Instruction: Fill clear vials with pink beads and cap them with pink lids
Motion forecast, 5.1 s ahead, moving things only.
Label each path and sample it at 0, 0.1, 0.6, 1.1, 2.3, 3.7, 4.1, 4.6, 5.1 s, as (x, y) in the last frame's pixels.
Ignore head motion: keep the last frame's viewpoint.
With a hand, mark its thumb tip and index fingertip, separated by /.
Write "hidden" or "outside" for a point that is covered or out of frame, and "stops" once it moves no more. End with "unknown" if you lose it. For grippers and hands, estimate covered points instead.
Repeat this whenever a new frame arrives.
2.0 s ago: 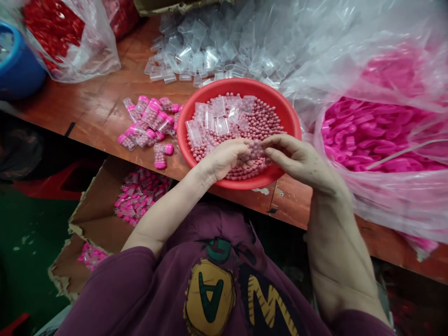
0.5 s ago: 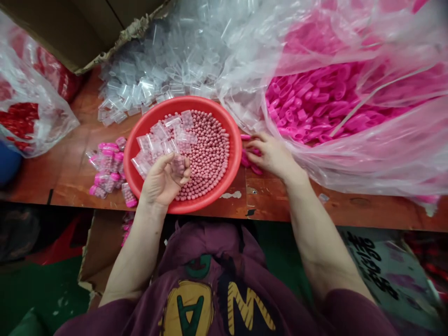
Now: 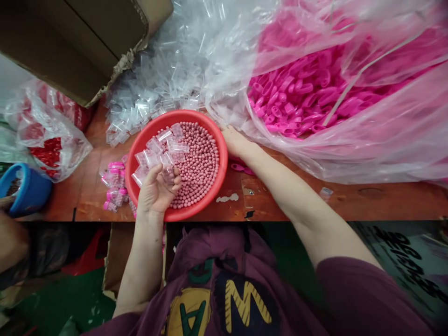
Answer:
clear vial with pink beads: (167, 175) (167, 175) (168, 176) (174, 172) (168, 172) (171, 175) (172, 174) (184, 173) (95, 163)
pink plastic lid: hidden hidden hidden (241, 126) (165, 166) (168, 165) (171, 164) (183, 166) (96, 158)
left hand: (165, 163)/(168, 170) (166, 162)/(168, 170) (164, 160)/(169, 168) (176, 183)/(176, 166) (168, 165)/(170, 164) (170, 166)/(172, 171) (166, 168)/(173, 172) (184, 169)/(188, 165) (96, 161)/(89, 154)
right hand: (211, 147)/(206, 142) (220, 154)/(213, 151) (256, 152)/(248, 150) (228, 132)/(234, 125) (170, 165)/(165, 164) (179, 180)/(164, 162) (179, 184)/(169, 154) (184, 180)/(173, 157) (174, 171)/(169, 167)

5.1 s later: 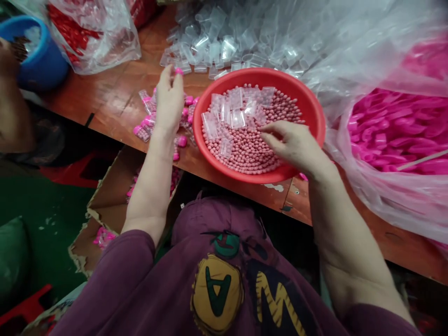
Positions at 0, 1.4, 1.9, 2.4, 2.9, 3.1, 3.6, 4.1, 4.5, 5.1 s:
clear vial with pink beads: hidden (254, 156) (250, 156) (244, 151) (245, 151) (247, 152) (249, 136) (270, 132) (271, 144) (263, 149)
left hand: (177, 74)/(173, 61) (251, 141)/(259, 121) (240, 118)/(243, 115) (239, 116)/(243, 113) (238, 116)/(242, 114) (239, 117)/(242, 115) (238, 122)/(243, 115) (268, 132)/(278, 128) (271, 143)/(284, 138) (266, 123)/(274, 133)
right hand: (257, 135)/(251, 129) (254, 156)/(246, 150) (247, 158)/(240, 151) (244, 153)/(240, 153) (244, 155)/(239, 148) (245, 153)/(242, 148) (247, 141)/(252, 138) (278, 130)/(269, 124) (276, 136)/(269, 138) (312, 166)/(307, 167)

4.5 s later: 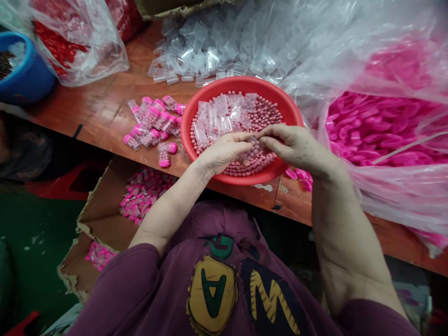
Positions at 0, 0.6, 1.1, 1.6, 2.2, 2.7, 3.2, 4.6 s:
clear vial with pink beads: (255, 147) (248, 151) (256, 146) (253, 147) (248, 146) (253, 153) (244, 138) (155, 106)
pink plastic lid: hidden (298, 171) (307, 135) (258, 138) (254, 138) (264, 149) (251, 132) (160, 95)
left hand: (255, 146)/(266, 141) (249, 127)/(258, 136) (255, 146)/(264, 138) (268, 143)/(266, 145) (265, 138)/(262, 140) (270, 148)/(268, 148) (255, 131)/(252, 132) (167, 103)/(160, 89)
right hand: (259, 139)/(253, 141) (296, 165)/(292, 166) (301, 145)/(307, 127) (264, 144)/(257, 135) (258, 145)/(250, 137) (290, 105)/(252, 108) (268, 119)/(265, 99) unknown

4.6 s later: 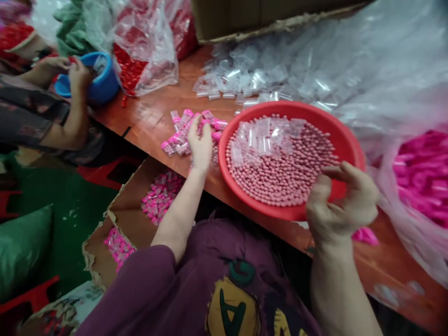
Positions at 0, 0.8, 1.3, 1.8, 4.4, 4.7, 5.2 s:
clear vial with pink beads: hidden (281, 187) (275, 190) hidden (326, 173) (314, 180) (301, 182)
pink plastic lid: hidden hidden hidden hidden hidden (356, 171) (312, 175)
left hand: (211, 124)/(207, 111) (254, 157)/(258, 161) (261, 167)/(267, 171) (262, 159)/(270, 162) (328, 171)/(324, 164) (317, 177)/(318, 172) (302, 180)/(304, 174)

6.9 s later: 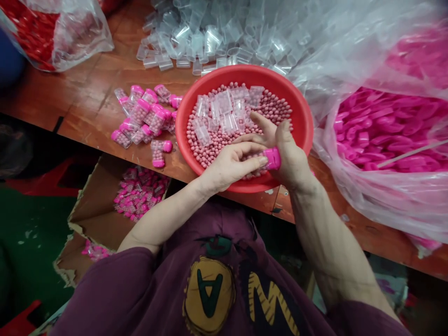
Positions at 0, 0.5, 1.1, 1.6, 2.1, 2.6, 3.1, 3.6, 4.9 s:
clear vial with pink beads: (258, 162) (251, 150) (248, 152) (245, 146) (247, 147) (243, 150) hidden hidden hidden
pink plastic lid: (272, 159) (259, 144) (256, 147) (252, 138) (255, 141) (249, 143) hidden hidden hidden
left hand: (275, 157)/(269, 155) (266, 146)/(260, 144) (258, 148)/(255, 144) (258, 136)/(252, 133) (257, 147)/(257, 138) (257, 143)/(254, 142) (220, 119)/(226, 108) (255, 147)/(255, 148) (268, 152)/(276, 147)
right hand: (278, 116)/(241, 116) (281, 133)/(265, 120) (236, 180)/(247, 112) (237, 172)/(261, 120) (246, 158)/(254, 130) (236, 165)/(247, 133) (250, 129)/(244, 110) (312, 143)/(318, 117) (337, 149)/(339, 144)

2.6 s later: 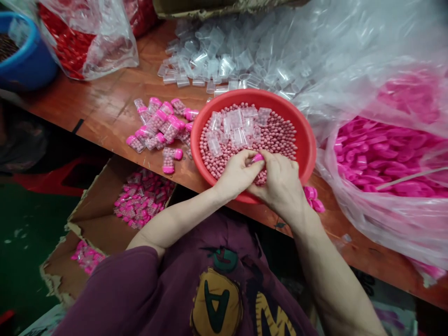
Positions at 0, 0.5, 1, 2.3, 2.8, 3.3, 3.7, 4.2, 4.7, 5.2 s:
clear vial with pink beads: hidden hidden (267, 157) (272, 161) (283, 174) (274, 164) (274, 164) (270, 162) (270, 163) (263, 164)
pink plastic lid: hidden hidden hidden (335, 169) (330, 167) (296, 162) (287, 156) (284, 156) (278, 156) (270, 159)
left hand: (266, 158)/(263, 157) (232, 134)/(239, 124) (262, 161)/(262, 162) (276, 167)/(284, 163) (287, 180)/(293, 171) (279, 165)/(279, 159) (278, 165)/(282, 158) (275, 162)/(278, 157) (274, 161)/(280, 157) (279, 157)/(276, 158)
right hand: (244, 177)/(256, 148) (257, 144)/(253, 127) (316, 162)/(322, 140) (339, 169)/(340, 165) (324, 180)/(332, 161) (291, 166)/(301, 152) (286, 158)/(292, 149) (286, 162)/(292, 141) (283, 161)/(278, 152) (279, 167)/(269, 159)

